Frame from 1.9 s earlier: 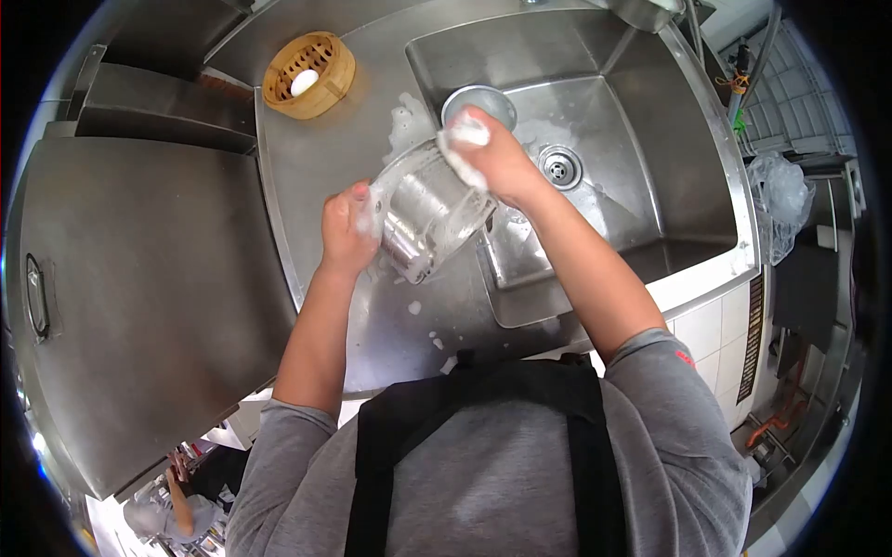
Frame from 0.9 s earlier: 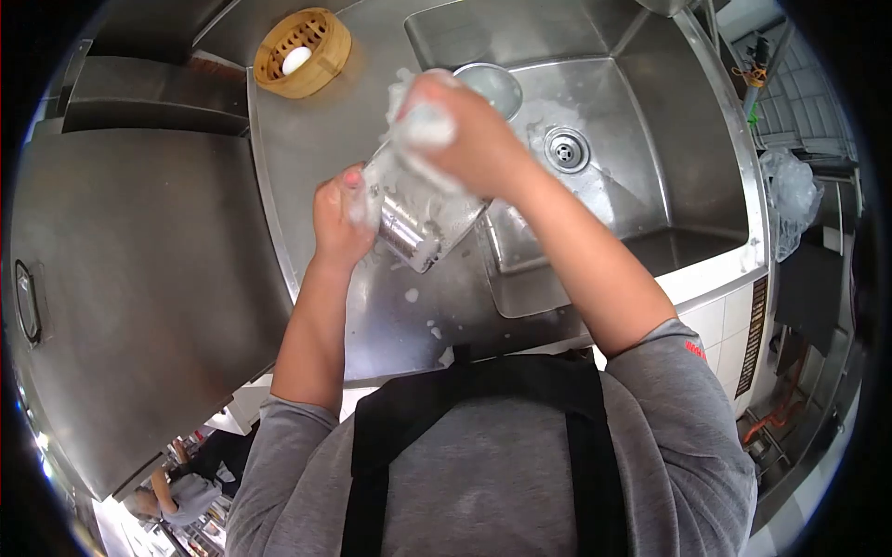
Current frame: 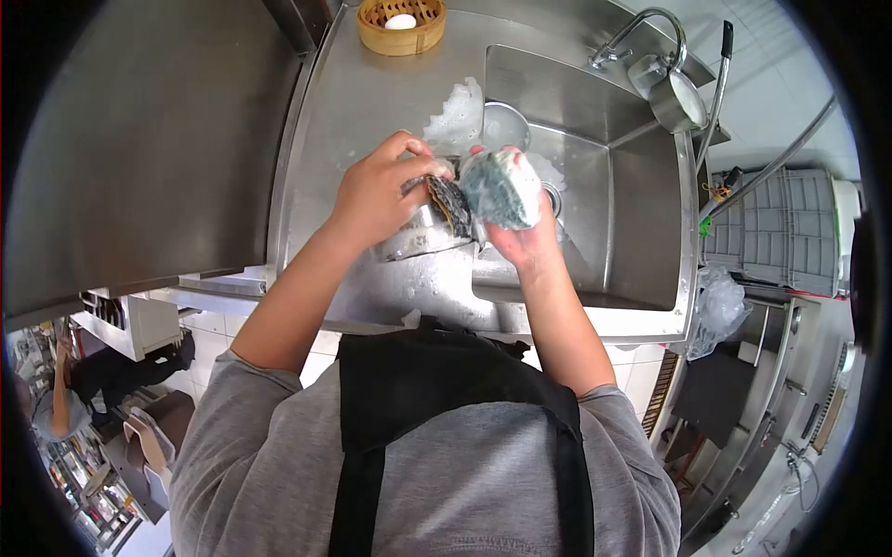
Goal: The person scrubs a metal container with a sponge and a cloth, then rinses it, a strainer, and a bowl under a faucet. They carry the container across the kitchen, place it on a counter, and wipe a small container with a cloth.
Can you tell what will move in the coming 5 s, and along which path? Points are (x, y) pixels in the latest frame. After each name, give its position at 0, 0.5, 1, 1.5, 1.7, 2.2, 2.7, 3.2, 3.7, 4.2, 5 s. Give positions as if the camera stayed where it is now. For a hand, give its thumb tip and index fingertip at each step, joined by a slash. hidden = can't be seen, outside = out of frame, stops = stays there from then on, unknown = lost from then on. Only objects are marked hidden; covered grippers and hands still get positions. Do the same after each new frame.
round steel container: (426, 223) (412, 241) (422, 238) (437, 231) (442, 230) (445, 237) (444, 226) (449, 227) (450, 219) (454, 202) (452, 209)
white mesh dishcloth: (502, 188) (468, 216) (493, 211) (529, 206) (554, 211) (542, 208) (531, 201) (502, 176) (489, 164) (497, 174) (492, 147)
dark scouring sponge: (449, 205) (436, 209) (441, 204) (456, 210) (458, 207) (459, 199) (473, 201) (451, 167) (435, 163) (471, 205) (448, 176)
left hand: (420, 182)/(449, 167) (421, 188)/(446, 173) (437, 208)/(435, 169) (437, 209)/(421, 177) (437, 210)/(421, 179) (438, 221)/(453, 164) (449, 206)/(446, 179) (452, 187)/(433, 173) (451, 181)/(426, 173) (434, 185)/(426, 167) (450, 191)/(441, 150)
right hand: (521, 156)/(508, 145) (429, 251)/(469, 172) (458, 223)/(498, 179) (534, 189)/(543, 173) (574, 195)/(570, 187) (575, 193)/(549, 181) (546, 176)/(533, 167) (511, 172)/(526, 142) (517, 155)/(528, 148) (500, 160)/(512, 133) (506, 125)/(507, 108)

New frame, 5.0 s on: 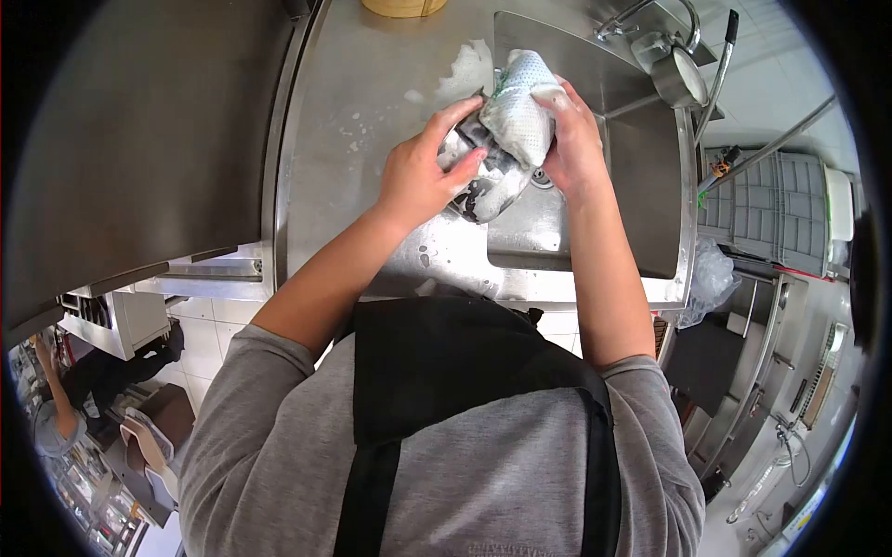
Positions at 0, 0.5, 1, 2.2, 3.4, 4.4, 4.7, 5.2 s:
round steel container: (485, 170) (494, 169) (469, 174) (486, 154) (494, 138) (470, 167) (475, 166) (486, 128)
white mesh dishcloth: (523, 109) (539, 117) (486, 144) (508, 121) (527, 86) (507, 84) (499, 84) (512, 84)
left hand: (482, 151)/(474, 107) (480, 151)/(474, 117) (433, 144)/(434, 145) (469, 93)/(475, 92) (459, 97)/(448, 118) (456, 91)/(457, 107) (469, 83)/(457, 108) (455, 67)/(441, 96)
right hand: (541, 87)/(537, 70) (569, 93)/(551, 86) (479, 158)/(491, 108) (499, 134)/(505, 100) (506, 93)/(516, 65) (489, 95)/(499, 70) (487, 104)/(496, 72) (503, 82)/(509, 63)

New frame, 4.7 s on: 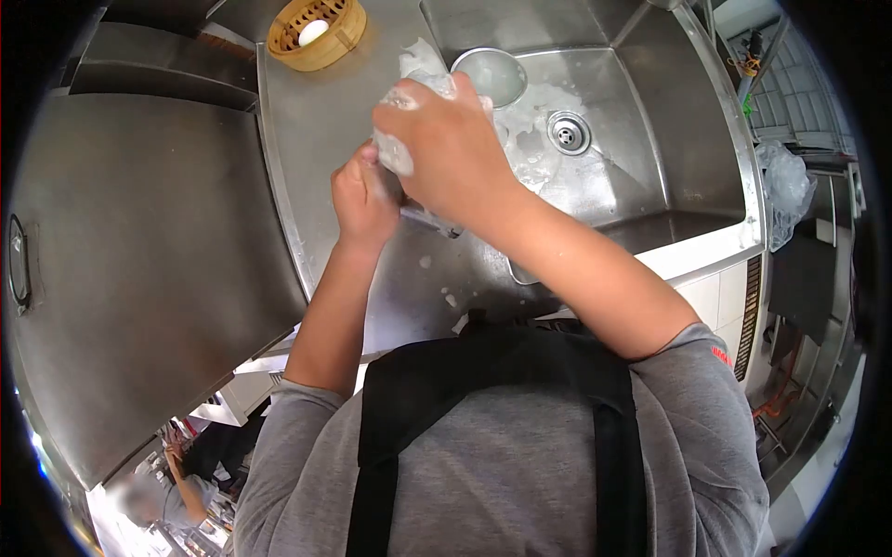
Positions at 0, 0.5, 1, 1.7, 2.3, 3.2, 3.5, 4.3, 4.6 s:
round steel container: (432, 216) (428, 165) (428, 154) (412, 205) (428, 158) (418, 196) (424, 181) (439, 161) (448, 154)
white mesh dishcloth: (406, 118) (437, 96) (440, 80) (384, 113) (465, 96) (395, 115) (413, 106) (471, 105) (472, 91)
left hand: (372, 139)/(393, 156) (355, 125)/(371, 153) (362, 116)/(378, 149) (347, 119)/(382, 139) (344, 162)/(364, 174) (363, 131)/(380, 145) (364, 134)/(381, 152) (365, 161)/(376, 183) (389, 128)/(394, 141)
right hand: (407, 147)/(392, 109) (425, 100)/(422, 74) (421, 92)/(419, 59) (383, 139)/(363, 105) (445, 85)/(440, 82) (387, 120)/(382, 87) (401, 108)/(405, 86) (449, 93)/(444, 90) (463, 92)/(455, 74)

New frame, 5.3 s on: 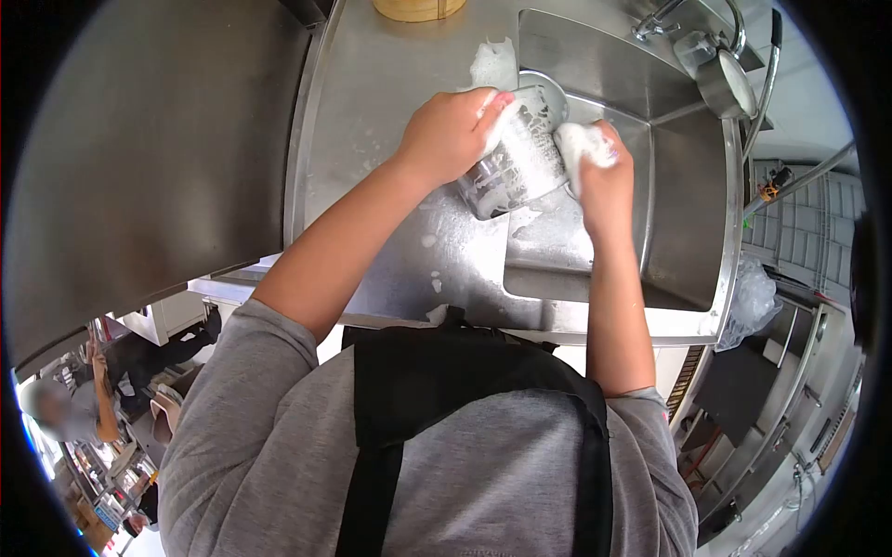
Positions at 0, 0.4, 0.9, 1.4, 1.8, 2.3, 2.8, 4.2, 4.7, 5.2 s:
round steel container: (509, 156) (506, 156) (510, 166) (509, 179) (507, 175) (511, 171) (509, 162) (503, 180) (496, 198) (518, 182)
white mesh dishcloth: (583, 150) (579, 160) (565, 182) (547, 129) (546, 125) (552, 118) (555, 131) (574, 183) (545, 143) (560, 125)
left hand: (504, 100)/(494, 108) (487, 102)/(488, 109) (462, 116)/(462, 125) (489, 113)/(484, 122) (483, 111)/(477, 127) (479, 117)/(470, 142) (460, 115)/(456, 124) (448, 144)/(451, 138) (469, 150)/(456, 172) (488, 141)/(479, 160)
right hand: (563, 154)/(573, 128) (580, 157)/(576, 129) (556, 159)/(561, 156) (556, 127)/(558, 116) (544, 125)/(554, 103) (544, 118)/(547, 108) (540, 115)/(539, 115) (566, 163)/(565, 158) (547, 125)/(551, 123) (546, 128)/(548, 106)

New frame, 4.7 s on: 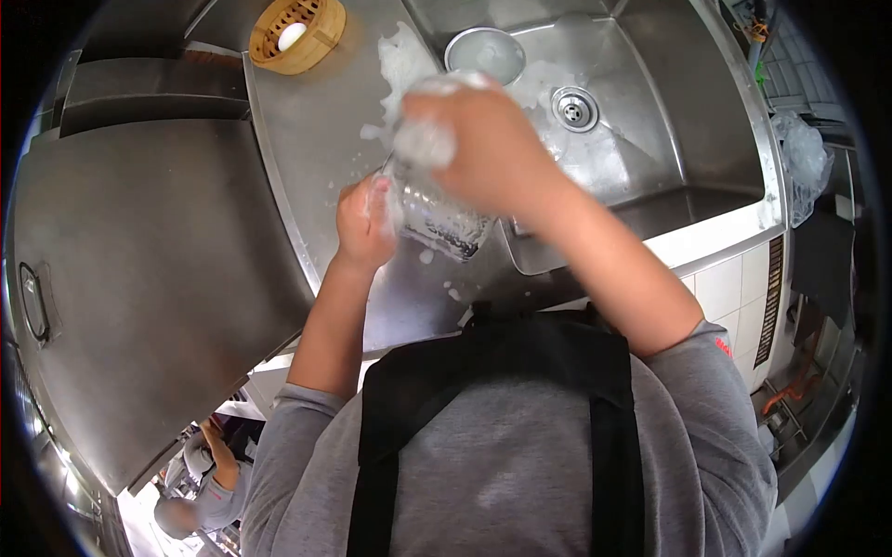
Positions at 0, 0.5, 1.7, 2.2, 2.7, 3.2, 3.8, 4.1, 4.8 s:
round steel container: (439, 202) (448, 177) (452, 172) (443, 163) (446, 167) (451, 170) (443, 187) (445, 179) (453, 180)
white mesh dishcloth: (428, 134) (454, 94) (533, 138) (443, 186) (413, 157) (432, 117) (398, 165) (422, 158) (385, 136)
left hand: (382, 176)/(390, 198) (387, 161)/(400, 177) (372, 164)/(394, 155) (386, 155)/(394, 126) (392, 153)/(401, 128) (392, 159)/(404, 132) stops
right hand: (418, 114)/(419, 110) (438, 108)/(431, 83) (514, 150)/(517, 123) (446, 202)/(413, 185) (415, 176)/(385, 159) (428, 148)/(396, 125) (394, 183)/(369, 168) (422, 195)/(396, 185) (395, 158)/(365, 139)

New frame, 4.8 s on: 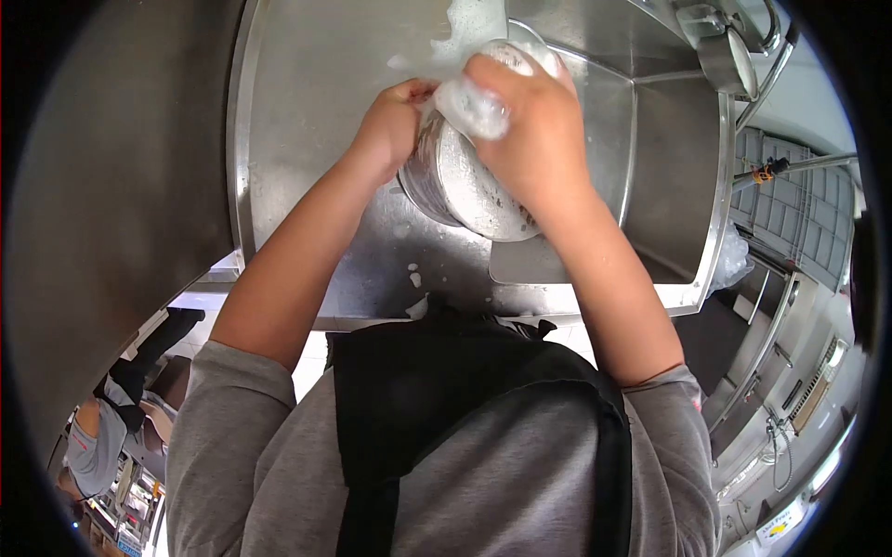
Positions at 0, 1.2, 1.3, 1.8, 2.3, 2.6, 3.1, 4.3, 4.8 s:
round steel container: (474, 164) (490, 151) (472, 163) (479, 158) (483, 151) (483, 147) (487, 142) (450, 173) (454, 169)
white mesh dishcloth: (485, 95) (510, 203) (490, 114) (497, 93) (528, 59) (551, 110) (488, 218) (488, 223) (537, 196)
left hand: (421, 115)/(452, 92) (434, 101)/(454, 86) (423, 113)/(453, 88) (424, 104)/(447, 86) (430, 95)/(448, 87) (432, 101)/(449, 87) (425, 103)/(444, 87) (500, 98)/(477, 91) (499, 92)/(479, 77)
right hand: (472, 121)/(464, 83) (496, 232)/(473, 208) (471, 125)/(457, 93) (474, 123)/(466, 72) (516, 76)/(515, 36) (526, 127)/(529, 95) (473, 233)/(466, 207) (488, 234)/(471, 202) (512, 211)/(506, 182)

